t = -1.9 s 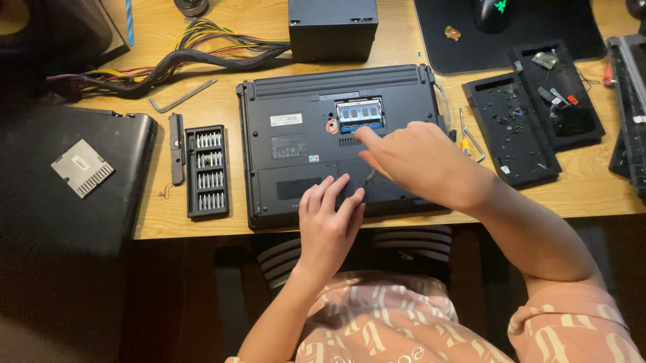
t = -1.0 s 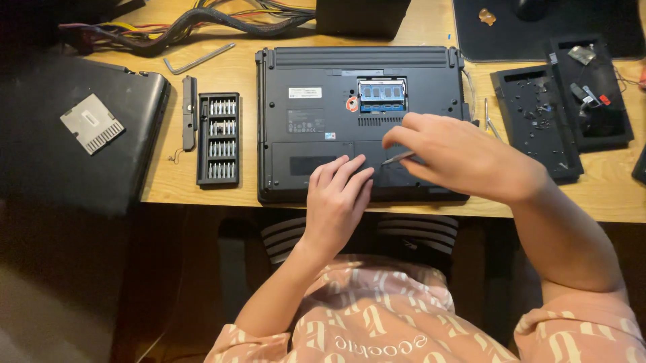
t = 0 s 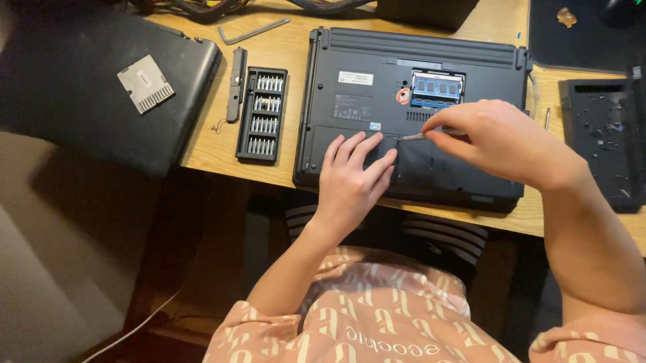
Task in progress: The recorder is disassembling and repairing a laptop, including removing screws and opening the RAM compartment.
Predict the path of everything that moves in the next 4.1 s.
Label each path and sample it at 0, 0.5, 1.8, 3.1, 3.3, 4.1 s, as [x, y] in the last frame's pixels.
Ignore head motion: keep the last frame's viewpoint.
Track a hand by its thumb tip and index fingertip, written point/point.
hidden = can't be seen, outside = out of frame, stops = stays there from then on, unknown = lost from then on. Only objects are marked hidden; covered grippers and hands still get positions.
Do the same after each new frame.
silver precision screwdriver: [436, 134] [546, 123] [488, 53] stops
yellow-handled screwdriver: [573, 160] [573, 160] [573, 160] [516, 168] [505, 164] [497, 171]
left hand: [388, 170]/[391, 152] [396, 172]/[399, 153] [396, 166]/[400, 148] [420, 184]/[423, 145] [423, 189]/[421, 136] [424, 196]/[420, 150]
right hand: [434, 141]/[430, 132] [538, 137]/[538, 115] [543, 147]/[558, 160] [508, 162]/[507, 161] [499, 158]/[499, 157] [484, 175]/[492, 164]

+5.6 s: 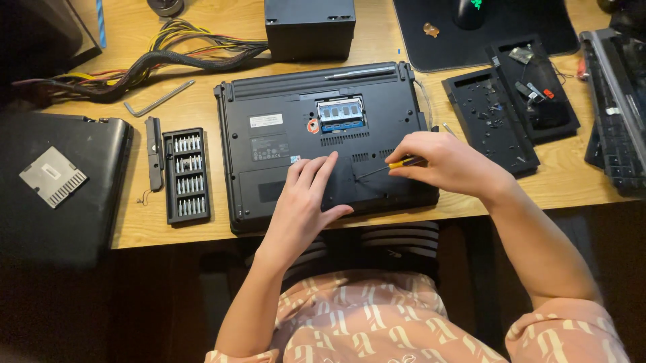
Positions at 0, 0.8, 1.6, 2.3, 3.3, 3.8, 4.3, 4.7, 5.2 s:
yellow-handled screwdriver: [398, 164] [398, 170] [421, 146] [461, 168] [387, 206] [388, 203] [386, 176] [391, 171] [393, 179]
small black laptop cover panel: [340, 180] [340, 180] [340, 180] [317, 176] [337, 204] [337, 202] [79, 228] outside outside
left hand: [349, 212]/[334, 154] [349, 212]/[335, 154] [349, 213]/[336, 153] [320, 200]/[316, 153] [345, 199]/[347, 195] [347, 199]/[348, 193] [110, 211]/[104, 203] outside outside
right hand: [394, 173]/[394, 161] [394, 175]/[401, 171] [420, 157]/[414, 139] [446, 163]/[435, 152] [360, 206]/[360, 195] [360, 202]/[360, 191] [371, 173]/[369, 168] [375, 166]/[373, 165] [378, 175]/[374, 172]

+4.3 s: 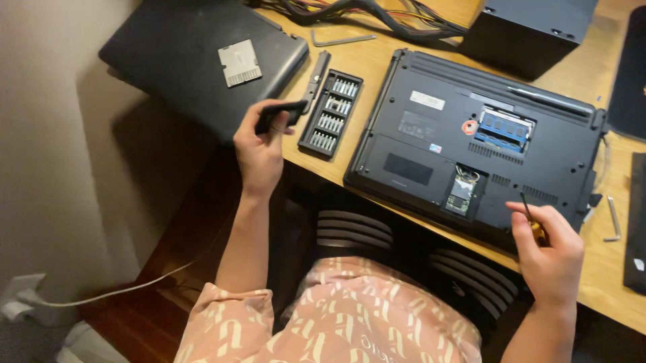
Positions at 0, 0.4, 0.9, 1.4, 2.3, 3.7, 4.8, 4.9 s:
silver precision screwdriver: [547, 100] [547, 100] [547, 100] [547, 100] [547, 100] [547, 100] [505, 154] [505, 154]
yellow-handled screwdriver: [534, 226] [538, 224] [535, 232] [554, 225] [524, 247] hidden [619, 206] [619, 206]
small black laptop cover panel: [280, 114] [191, 82] [192, 64] [234, 79] stops
left hand: [288, 113]/[286, 105] [197, 80]/[187, 68] [186, 71]/[173, 51] [207, 90]/[203, 75] [473, 215]/[473, 208] [429, 170]/[433, 146] [437, 186]/[452, 167] [437, 186]/[452, 167]
right hand: [517, 214]/[517, 208] [523, 210]/[519, 207] [518, 220]/[514, 214] [528, 226]/[548, 204] [516, 249]/[522, 241] [595, 165]/[597, 157] [514, 150]/[515, 147] [514, 150]/[515, 147]

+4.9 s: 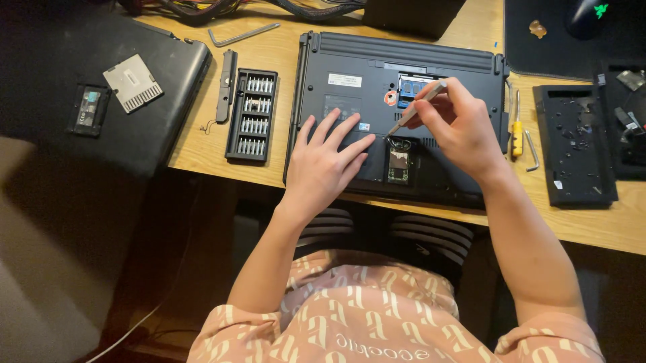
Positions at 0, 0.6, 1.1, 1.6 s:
silver precision screwdriver: [415, 108] [407, 109] [398, 118] [393, 125]
right hand: [420, 103]/[420, 100] [401, 105]/[424, 103] [391, 102]/[405, 101] [397, 115]/[395, 98]

